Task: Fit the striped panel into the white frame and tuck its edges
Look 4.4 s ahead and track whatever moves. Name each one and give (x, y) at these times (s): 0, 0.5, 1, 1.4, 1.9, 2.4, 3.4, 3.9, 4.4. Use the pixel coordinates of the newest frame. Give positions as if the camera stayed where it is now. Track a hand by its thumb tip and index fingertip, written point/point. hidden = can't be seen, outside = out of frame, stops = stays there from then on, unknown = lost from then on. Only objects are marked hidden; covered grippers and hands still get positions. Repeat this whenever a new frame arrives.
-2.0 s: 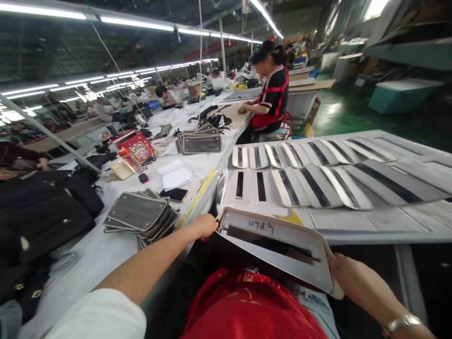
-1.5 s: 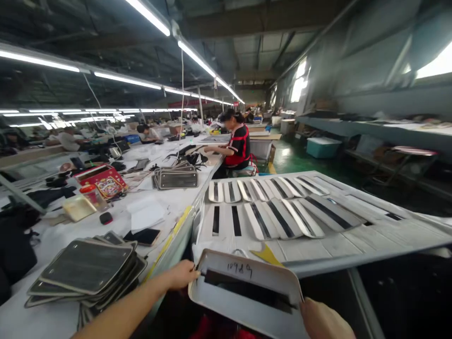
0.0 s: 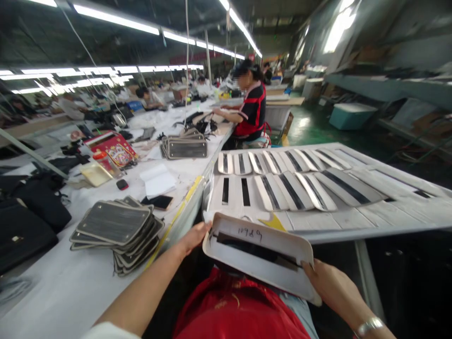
left hand: (214, 225)/(215, 233) (218, 241)/(214, 245) (214, 245)/(208, 249) (275, 246)/(277, 222) (284, 236)/(284, 237) (287, 243)/(281, 240) (216, 253)/(214, 250) (220, 252)/(214, 244) (215, 237)/(210, 243)
right hand: (305, 264)/(311, 278) (307, 277)/(311, 283) (311, 270)/(307, 274) (308, 265)/(310, 276) (316, 297)/(308, 287) (317, 273)/(313, 283) (319, 278)/(312, 274) (306, 272)/(313, 276) (323, 276)/(318, 280)

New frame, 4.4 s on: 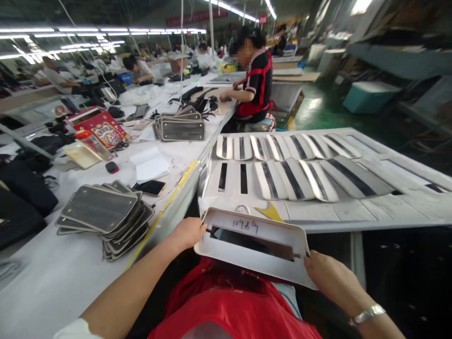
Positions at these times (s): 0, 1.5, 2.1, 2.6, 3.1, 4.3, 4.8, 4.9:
white slotted frame: (253, 247) (245, 252) (252, 251) stops
white panel with black stripe: (269, 180) (269, 180) (268, 181) (267, 162) (282, 140) (277, 209) (254, 230) (251, 233)
left hand: (206, 226)/(200, 231) (211, 214)/(212, 220) unknown
right hand: (315, 268)/(310, 271) (280, 196)/(283, 201) (277, 188)/(281, 191) (273, 168)/(273, 171) (328, 139)/(317, 141) (324, 218)/(318, 215) (294, 231)/(290, 231) (289, 233)/(284, 231)

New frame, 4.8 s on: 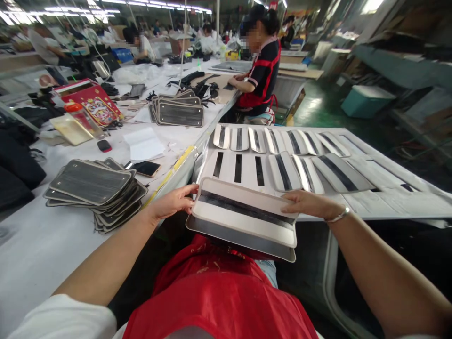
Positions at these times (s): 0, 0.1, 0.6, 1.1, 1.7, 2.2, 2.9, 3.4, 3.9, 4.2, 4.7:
white slotted frame: (242, 235) (242, 235) (242, 235) (245, 231) (245, 228) stops
white panel with black stripe: (244, 210) (242, 212) (242, 219) (243, 225) (242, 222) (240, 220) (241, 218) (243, 221) stops
left hand: (196, 203)/(204, 189) (198, 202)/(200, 189) (200, 212)/(201, 185) (185, 199)/(180, 188) (199, 213)/(197, 198) (198, 214)/(200, 200) (193, 211)/(193, 212) (194, 203)/(190, 210) (195, 200)/(191, 209) stops
right hand: (281, 210)/(278, 210) (277, 211)/(272, 211) (259, 216)/(251, 202) (240, 205)/(246, 209) (236, 199)/(243, 207) (224, 209)/(218, 196) (203, 221)/(199, 204) stops

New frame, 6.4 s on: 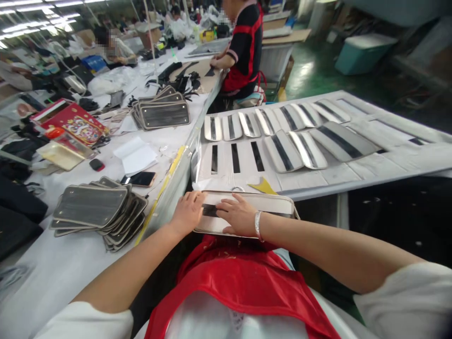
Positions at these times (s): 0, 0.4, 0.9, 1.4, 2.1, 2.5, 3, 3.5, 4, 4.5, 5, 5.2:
left hand: (203, 207)/(208, 197) (237, 221)/(236, 204) (275, 230)/(278, 209) (276, 228)/(278, 207) (270, 230)/(275, 208) (270, 230)/(274, 207) (274, 211)/(275, 210) (282, 211)/(276, 199) (277, 233)/(279, 213) stops
right hand: (220, 231)/(213, 215) (305, 180)/(291, 179) unknown

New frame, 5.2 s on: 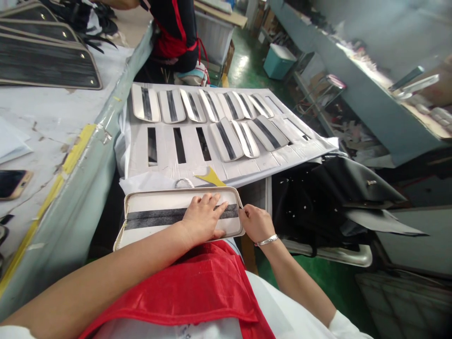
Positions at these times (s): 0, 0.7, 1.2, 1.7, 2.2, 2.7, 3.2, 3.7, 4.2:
left hand: (224, 232)/(227, 204) (223, 230)/(226, 203) (223, 232)/(226, 204) (223, 232)/(226, 203) (224, 232)/(227, 202) (197, 219)/(203, 202) (125, 218)/(117, 222) (156, 199)/(158, 176) (181, 195)/(188, 188)
right hand: (242, 209)/(244, 219) (241, 209)/(243, 218) (234, 214)/(241, 220) (236, 208)/(241, 215) (232, 207)/(242, 208) (227, 213)/(242, 213) (229, 214)/(243, 211) (223, 190)/(227, 183) (194, 189)/(193, 190)

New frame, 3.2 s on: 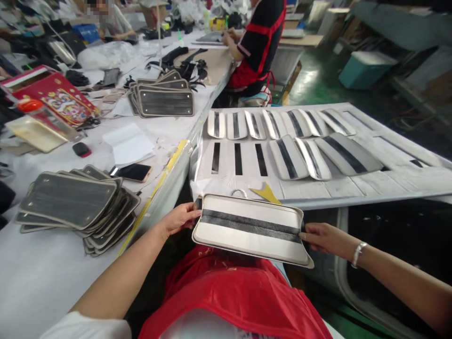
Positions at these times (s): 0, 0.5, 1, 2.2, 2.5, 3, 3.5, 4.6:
left hand: (203, 212)/(195, 214) (228, 203)/(232, 184) (245, 205)/(252, 200) (265, 208)/(270, 205) (269, 209)/(272, 208) (269, 213)/(267, 213) (230, 196)/(237, 190) (218, 207)/(225, 199)
right hand: (294, 237)/(311, 240) (290, 210)/(294, 204) (259, 202)/(256, 203) (285, 209)/(278, 204) (289, 208)/(282, 208) (291, 216)/(283, 212) (265, 205)/(260, 200) (245, 211)/(236, 204)

